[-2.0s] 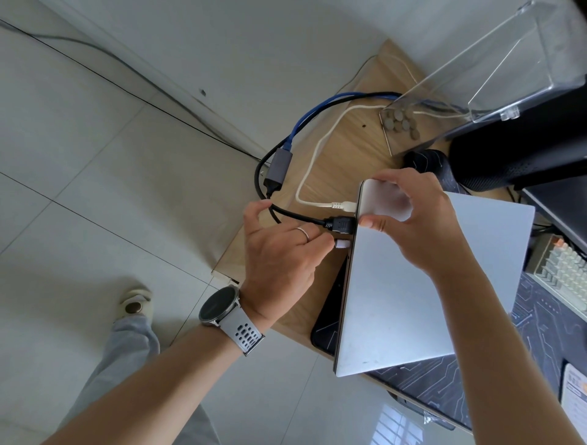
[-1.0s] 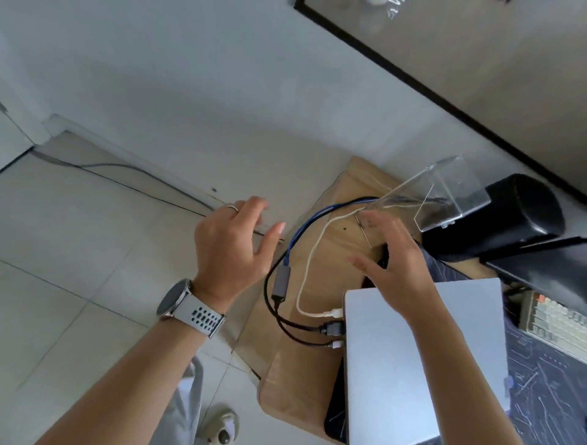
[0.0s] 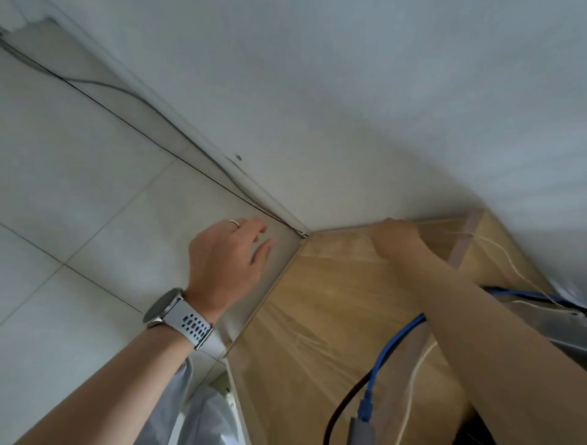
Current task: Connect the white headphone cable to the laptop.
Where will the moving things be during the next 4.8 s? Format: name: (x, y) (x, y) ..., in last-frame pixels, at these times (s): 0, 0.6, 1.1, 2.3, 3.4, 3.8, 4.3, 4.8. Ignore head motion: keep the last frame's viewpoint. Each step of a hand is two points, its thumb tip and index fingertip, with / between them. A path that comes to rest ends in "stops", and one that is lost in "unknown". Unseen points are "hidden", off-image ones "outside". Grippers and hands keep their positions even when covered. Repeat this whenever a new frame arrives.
thin white headphone cable: (440, 232) (382, 246) (428, 221) outside outside outside outside outside
left hand: (271, 235)/(264, 232) (318, 251)/(316, 227) (393, 257)/(380, 272) outside outside outside outside outside
right hand: (385, 233)/(379, 233) (405, 239)/(395, 239) (497, 255)/(510, 201) outside outside outside outside outside

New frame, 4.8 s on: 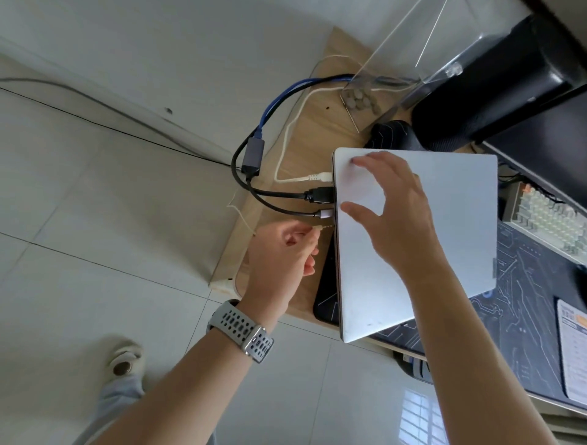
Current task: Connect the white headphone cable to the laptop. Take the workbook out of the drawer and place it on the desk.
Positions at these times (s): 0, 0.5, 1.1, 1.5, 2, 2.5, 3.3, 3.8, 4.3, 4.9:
thin white headphone cable: (235, 209) (238, 205) (247, 207) (249, 206) (300, 260) stops
silver laptop: (413, 239) (413, 237) (412, 238) (413, 239) (431, 234) stops
left hand: (315, 228)/(319, 234) (320, 230)/(326, 236) (320, 224)/(316, 255) (322, 222)/(314, 252) (387, 232)/(378, 213) outside outside outside outside outside
right hand: (345, 203)/(356, 160) (348, 192)/(364, 141) (344, 190)/(356, 147) (344, 190)/(356, 146) outside/(582, 148) outside outside outside outside outside

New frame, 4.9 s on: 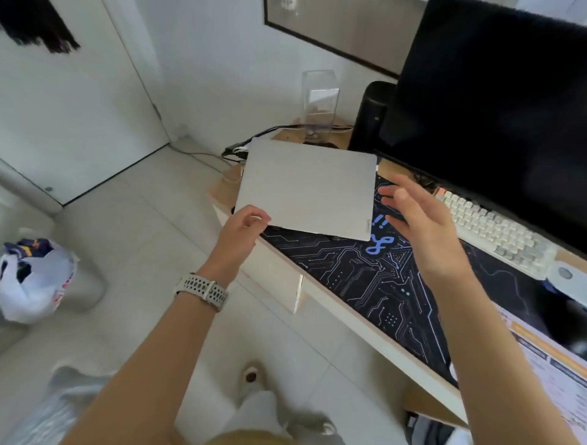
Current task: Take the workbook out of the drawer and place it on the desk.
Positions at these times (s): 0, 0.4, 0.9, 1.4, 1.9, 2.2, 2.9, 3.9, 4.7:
wooden drawer with white front: (261, 261) (261, 261) (256, 269) (252, 258) (240, 273) (229, 280) (224, 276) stops
white workbook with picture cover: hidden hidden hidden hidden (215, 240) (215, 240) (213, 254) (228, 181) (475, 242)
left hand: (265, 220)/(271, 220) (243, 242)/(247, 239) (251, 261)/(256, 238) (245, 263)/(252, 247) (225, 280)/(224, 268) (209, 285)/(207, 282) (196, 263)/(197, 256) (198, 206)/(197, 193) (413, 245)/(424, 236)
right hand: (397, 187)/(386, 173) (289, 211)/(287, 204) (244, 250)/(248, 246) (239, 258)/(249, 251) (240, 293)/(235, 298) (224, 308)/(226, 314) (238, 290)/(242, 290) (271, 220)/(265, 209) (511, 309)/(514, 297)

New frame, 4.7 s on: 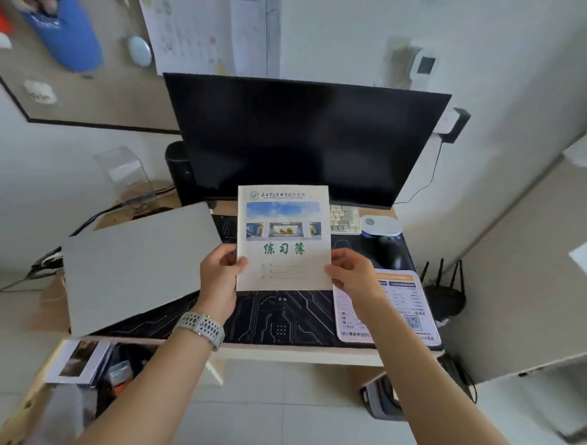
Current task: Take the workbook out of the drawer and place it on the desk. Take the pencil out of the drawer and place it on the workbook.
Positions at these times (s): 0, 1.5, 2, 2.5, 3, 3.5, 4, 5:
white workbook with picture cover: (283, 238) (366, 307) (361, 297) (361, 297) hidden hidden hidden hidden
left hand: (246, 263)/(248, 253) (339, 298)/(330, 306) (230, 309)/(211, 310) (88, 425)/(83, 434) (113, 427)/(110, 430) (118, 420)/(125, 420) (99, 406)/(104, 409) outside
right hand: (327, 270)/(323, 261) (401, 302)/(410, 298) (273, 283)/(272, 261) (146, 363)/(139, 357) (150, 383)/(145, 387) (149, 388)/(144, 392) (127, 376)/(118, 379) (30, 422)/(35, 425)

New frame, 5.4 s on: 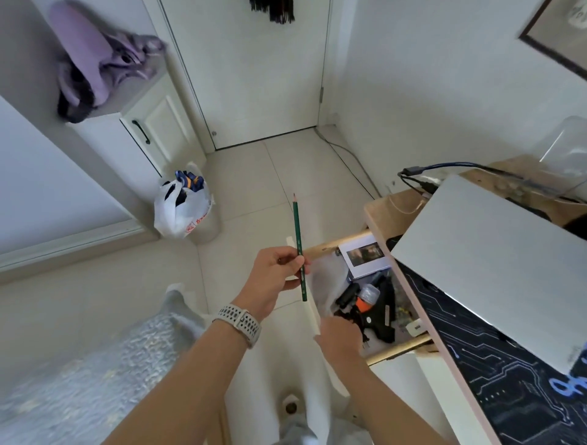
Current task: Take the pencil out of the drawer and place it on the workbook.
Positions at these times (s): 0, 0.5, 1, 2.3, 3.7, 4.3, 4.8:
wooden drawer with white front: (353, 303) (352, 301) (368, 287) (405, 308) hidden hidden hidden
green pencil: (299, 249) (326, 246) (360, 246) (401, 234) hidden outside outside
left hand: (301, 260)/(308, 265) (326, 257)/(334, 262) (358, 256)/(367, 261) (400, 243)/(411, 250) unknown
right hand: (316, 332)/(326, 328) (329, 328)/(330, 325) (379, 317)/(371, 313) (397, 268)/(395, 274) unknown

